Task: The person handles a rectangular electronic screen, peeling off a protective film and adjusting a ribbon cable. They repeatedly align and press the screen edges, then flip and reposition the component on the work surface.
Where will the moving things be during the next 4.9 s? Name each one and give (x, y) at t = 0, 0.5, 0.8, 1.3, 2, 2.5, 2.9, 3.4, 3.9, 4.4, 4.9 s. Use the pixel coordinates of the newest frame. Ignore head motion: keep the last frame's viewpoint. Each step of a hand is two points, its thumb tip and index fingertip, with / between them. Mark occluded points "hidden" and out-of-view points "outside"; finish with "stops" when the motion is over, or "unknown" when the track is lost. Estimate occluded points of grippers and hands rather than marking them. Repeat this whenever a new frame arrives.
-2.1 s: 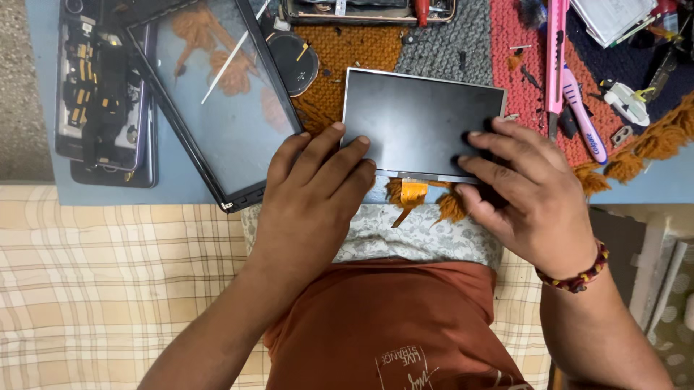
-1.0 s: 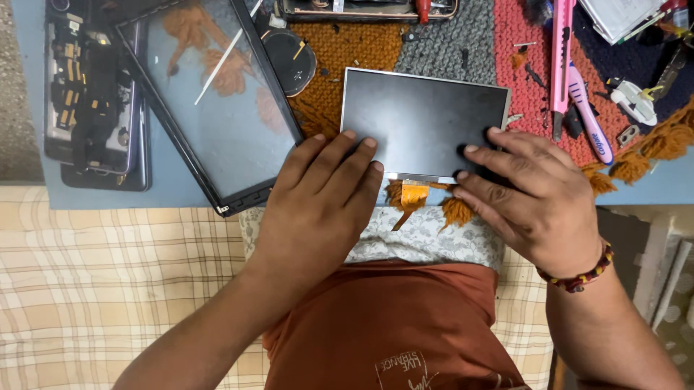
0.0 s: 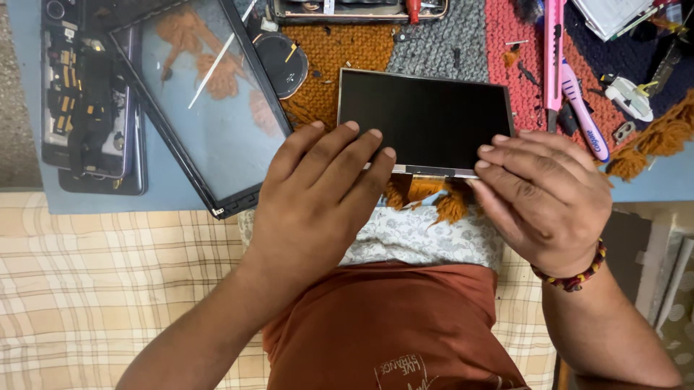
rectangular LCD screen with orange ribbon cable: (424, 125) (424, 125) (424, 125) (425, 118) (423, 115) (420, 110) (421, 109) (421, 108) (420, 112) (422, 112) (423, 106)
left hand: (372, 181)/(384, 151) (367, 173)/(383, 147) (379, 178)/(404, 154) (399, 185)/(431, 158) (404, 177)/(426, 155) (408, 175)/(421, 157) (410, 175)/(422, 156) (408, 174)/(424, 154) (409, 174)/(424, 156) (411, 174)/(424, 155) (415, 171)/(426, 152)
right hand: (470, 177)/(480, 162) (485, 180)/(497, 163) (482, 181)/(495, 164) (483, 173)/(501, 153) (478, 174)/(494, 155) (480, 169)/(484, 157) (481, 162)/(489, 155) (474, 169)/(486, 156) (477, 169)/(484, 158) (473, 174)/(488, 158) (476, 168)/(490, 154)

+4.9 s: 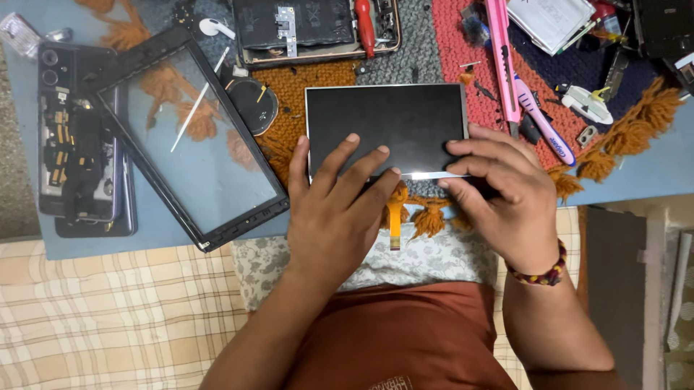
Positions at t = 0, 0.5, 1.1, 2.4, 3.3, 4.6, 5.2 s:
right hand: (443, 183)/(453, 170) (448, 180)/(453, 167) (446, 183)/(453, 167) (467, 130)/(481, 109) (471, 127)/(480, 116) (439, 179)/(441, 164) (444, 167)/(449, 155)

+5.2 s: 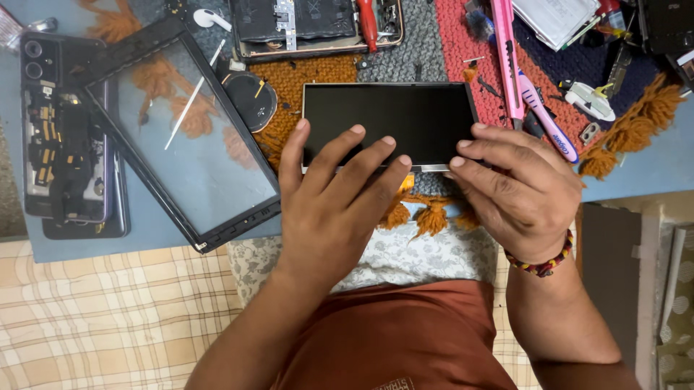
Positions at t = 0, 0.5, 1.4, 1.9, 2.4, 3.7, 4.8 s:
left hand: (390, 185)/(401, 160) (385, 178)/(401, 150) (390, 181)/(405, 155) (379, 189)/(403, 159) (365, 211)/(386, 180) (118, 344)/(103, 339) (82, 338)/(49, 333)
right hand: (449, 166)/(455, 154) (467, 154)/(474, 146) (479, 157)/(502, 141) (464, 171)/(490, 150) (473, 177)/(489, 151) (423, 243)/(420, 233) (457, 255)/(457, 248)

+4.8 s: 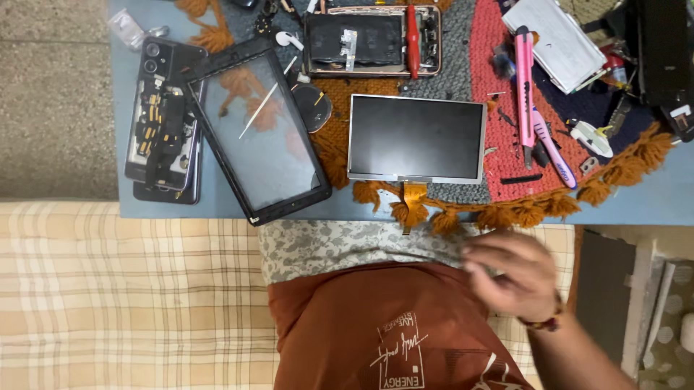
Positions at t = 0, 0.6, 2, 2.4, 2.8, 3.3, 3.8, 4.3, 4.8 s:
rectangular LCD screen with orange ribbon cable: (416, 140) (413, 131) (407, 137) (407, 145) (417, 146) (430, 145) (426, 148) (420, 149) (417, 152)
left hand: (152, 279)/(131, 269) (307, 223)/(299, 199) (349, 181)/(344, 161) (361, 177)/(341, 149) (360, 166)/(335, 127) (339, 141)/(325, 106) (346, 134)/(376, 125) (350, 137)/(375, 127) (356, 139)/(378, 129)
right hand: (468, 261)/(468, 253) (448, 185)/(442, 118) (447, 193)/(432, 114) (444, 195)/(428, 118) (450, 193)/(439, 117) (469, 191)/(461, 123) (461, 201)/(453, 133) (453, 201)/(446, 133) (452, 204)/(443, 132)

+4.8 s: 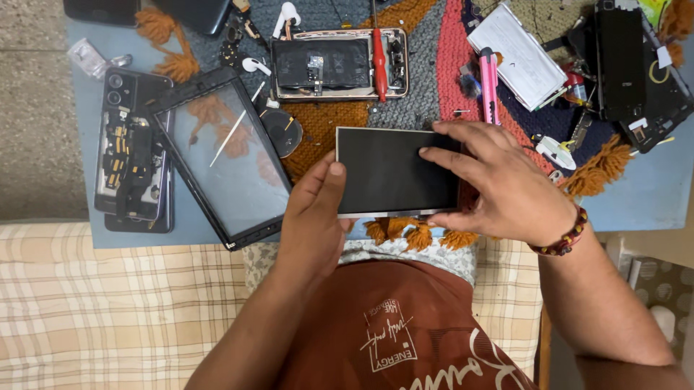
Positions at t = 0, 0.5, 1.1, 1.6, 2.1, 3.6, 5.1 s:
rectangular LCD screen with orange ribbon cable: (399, 172) (389, 177) (395, 192) (395, 196) (410, 193) (399, 172) (396, 176)
left hand: (338, 163)/(360, 150) (313, 175)/(337, 156) (320, 191)/(339, 170) (323, 191)/(341, 170) (341, 192)/(355, 167) (345, 210)/(331, 179) (341, 223)/(338, 190)
right hand: (434, 224)/(424, 154) (477, 151)/(475, 119) (478, 157)/(472, 139) (462, 175)/(448, 167) (487, 180)/(479, 177) (463, 206)/(451, 193) (407, 133)/(410, 126)

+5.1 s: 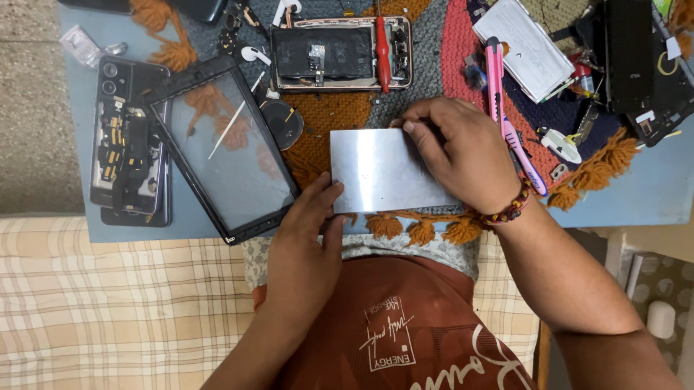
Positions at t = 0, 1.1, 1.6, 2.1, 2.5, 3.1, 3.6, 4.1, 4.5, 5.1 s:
rectangular LCD screen with orange ribbon cable: (397, 170) (402, 175) (412, 176) (485, 155) (444, 181) (412, 197) (405, 177) stops
left hand: (341, 218)/(338, 185) (356, 205)/(358, 181) (393, 233)/(380, 186) (394, 233)/(360, 180) (363, 206)/(368, 176) (374, 176)/(396, 133) (381, 144)/(413, 109) (386, 135)/(423, 107) (375, 149)/(401, 107) (353, 142)/(372, 119)
right hand: (408, 127)/(411, 119) (408, 178)/(444, 102) (407, 248)/(437, 179) (486, 202)/(489, 188) (486, 213)/(479, 184) (454, 212)/(444, 191) (456, 213)/(458, 183) (457, 204)/(477, 166) (455, 162)/(463, 133) (457, 138)/(455, 126)

